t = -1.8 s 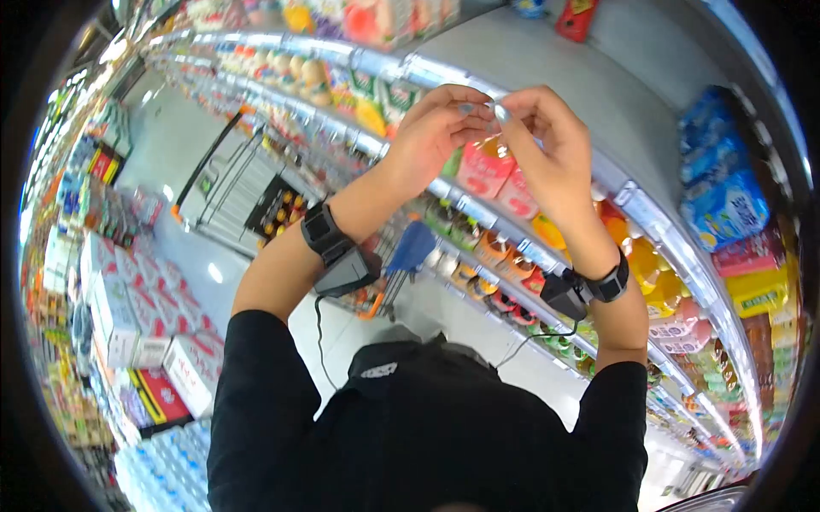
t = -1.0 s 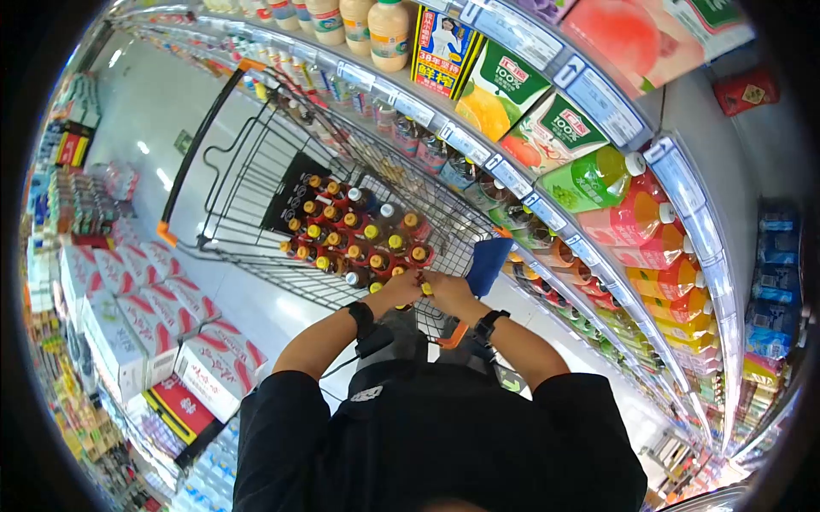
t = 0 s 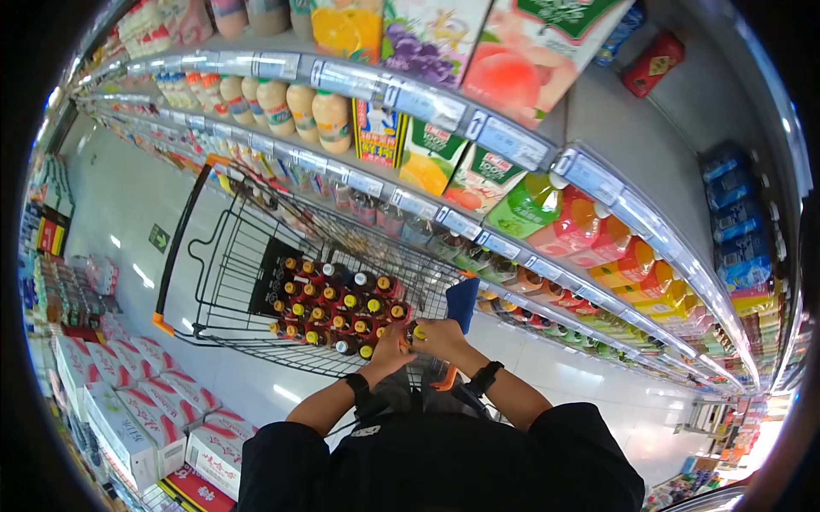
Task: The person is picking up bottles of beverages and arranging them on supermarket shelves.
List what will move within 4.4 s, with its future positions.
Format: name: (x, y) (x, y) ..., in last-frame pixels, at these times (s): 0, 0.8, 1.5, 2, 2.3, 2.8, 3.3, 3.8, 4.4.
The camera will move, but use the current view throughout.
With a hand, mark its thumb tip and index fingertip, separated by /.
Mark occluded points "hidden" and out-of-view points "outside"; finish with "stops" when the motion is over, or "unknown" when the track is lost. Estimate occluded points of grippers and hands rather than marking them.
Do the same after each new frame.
yellow-capped iced tea bottle: (413, 337) (614, 335) (681, 378) (683, 368) (681, 365) (682, 367) (682, 362) (707, 370) (686, 443)
left hand: (413, 355)/(406, 322) (606, 377)/(613, 341) (673, 432)/(696, 377) (685, 432)/(698, 384) (683, 433)/(693, 388) (683, 433)/(694, 385) (682, 422)/(694, 363) (683, 419)/(708, 380) (657, 479)/(685, 446)
right hand: (416, 342)/(420, 324) (616, 347)/(623, 326) (670, 410)/(648, 378) (651, 413)/(634, 366) (645, 413)/(629, 372) (646, 414)/(631, 379) (642, 421)/(635, 369) (639, 412)/(688, 395) (649, 482)/(639, 444)

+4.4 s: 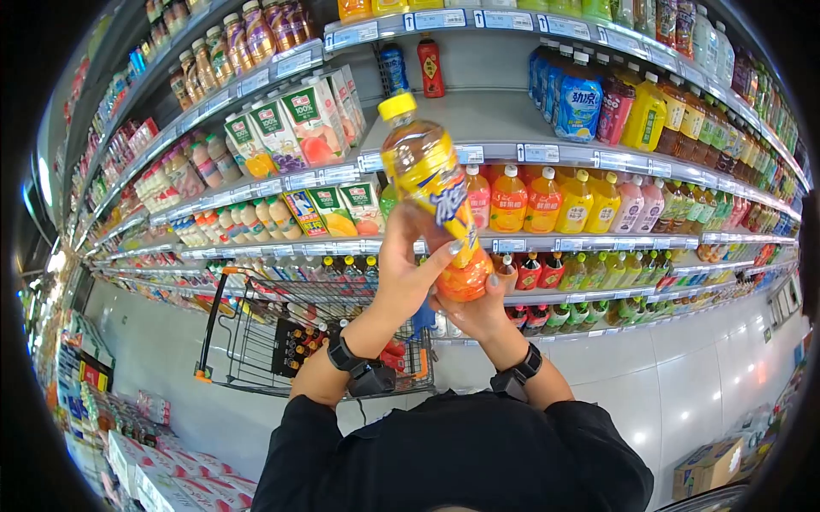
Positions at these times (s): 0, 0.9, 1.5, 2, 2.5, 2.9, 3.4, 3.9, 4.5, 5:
yellow-capped iced tea bottle: (436, 200) (517, 212) (528, 147) (499, 93) (510, 91) (505, 83) stops
left hand: (455, 247)/(425, 199) (495, 211)/(502, 176) (518, 136)/(523, 109) (511, 119)/(500, 101) (510, 114)/(499, 95) (508, 106)/(494, 91) (510, 112)/(484, 95) stops
right hand: (498, 275)/(444, 248) (484, 202)/(486, 169) (524, 134)/(529, 106) (506, 122)/(520, 90) (505, 120)/(515, 98) (499, 113)/(514, 100) stops

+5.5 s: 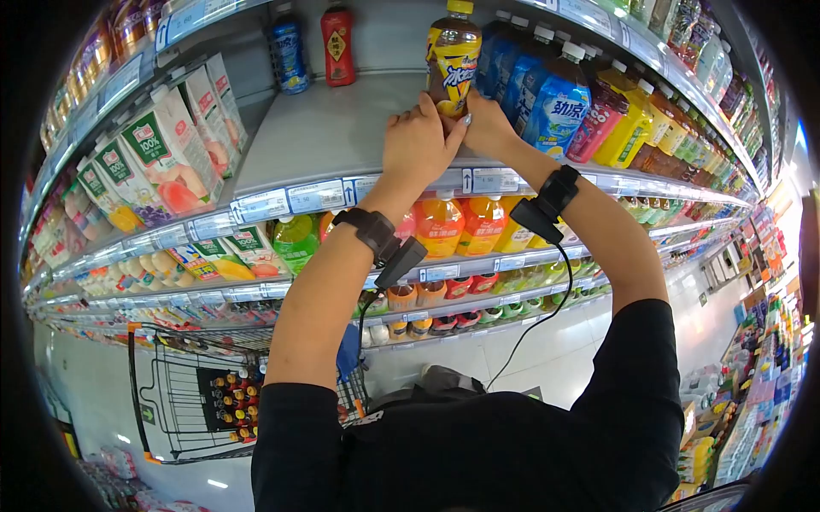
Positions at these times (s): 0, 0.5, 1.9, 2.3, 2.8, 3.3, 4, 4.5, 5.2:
yellow-capped iced tea bottle: (452, 67) (452, 68) (461, 65) (445, 45) (449, 35) (445, 34) (440, 35) (453, 52) (500, 126)
left hand: (459, 122)/(426, 101) (452, 115)/(429, 109) (476, 83)/(463, 99) (450, 61)/(452, 73) (451, 40)/(452, 55) (442, 34)/(445, 48) (418, 31)/(404, 39) (354, 71)/(355, 79) (438, 268)/(462, 275)
right hand: (439, 118)/(462, 102) (440, 115)/(462, 103) (443, 99)/(459, 100) (428, 83)/(440, 89) (437, 60)/(438, 62) (424, 52)/(432, 55) (418, 59)/(428, 60) (412, 59)/(420, 64) (547, 194)/(549, 214)

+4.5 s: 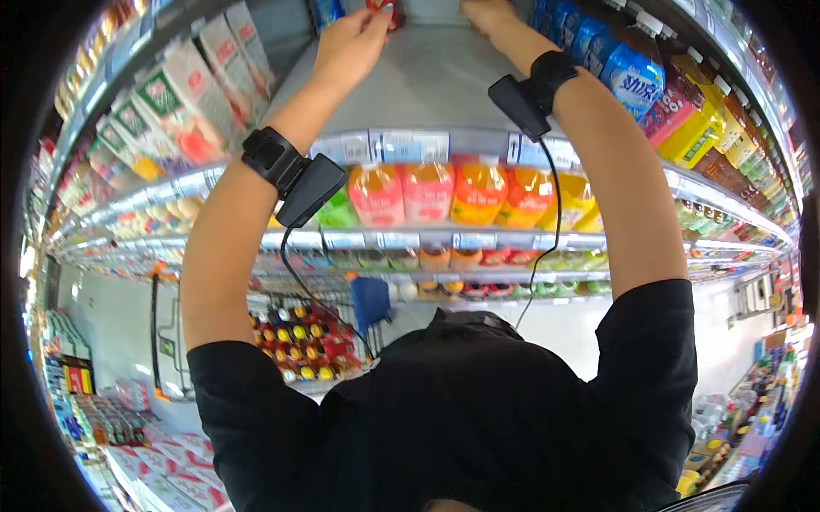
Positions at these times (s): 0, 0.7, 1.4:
yellow-capped iced tea bottle: (508, 2) (555, 89) hidden
left hand: (385, 14)/(389, 24) (461, 251)/(488, 261) (553, 467)/(547, 402)
right hand: (463, 8)/(471, 14) (604, 187)/(603, 213) (529, 338)/(516, 370)

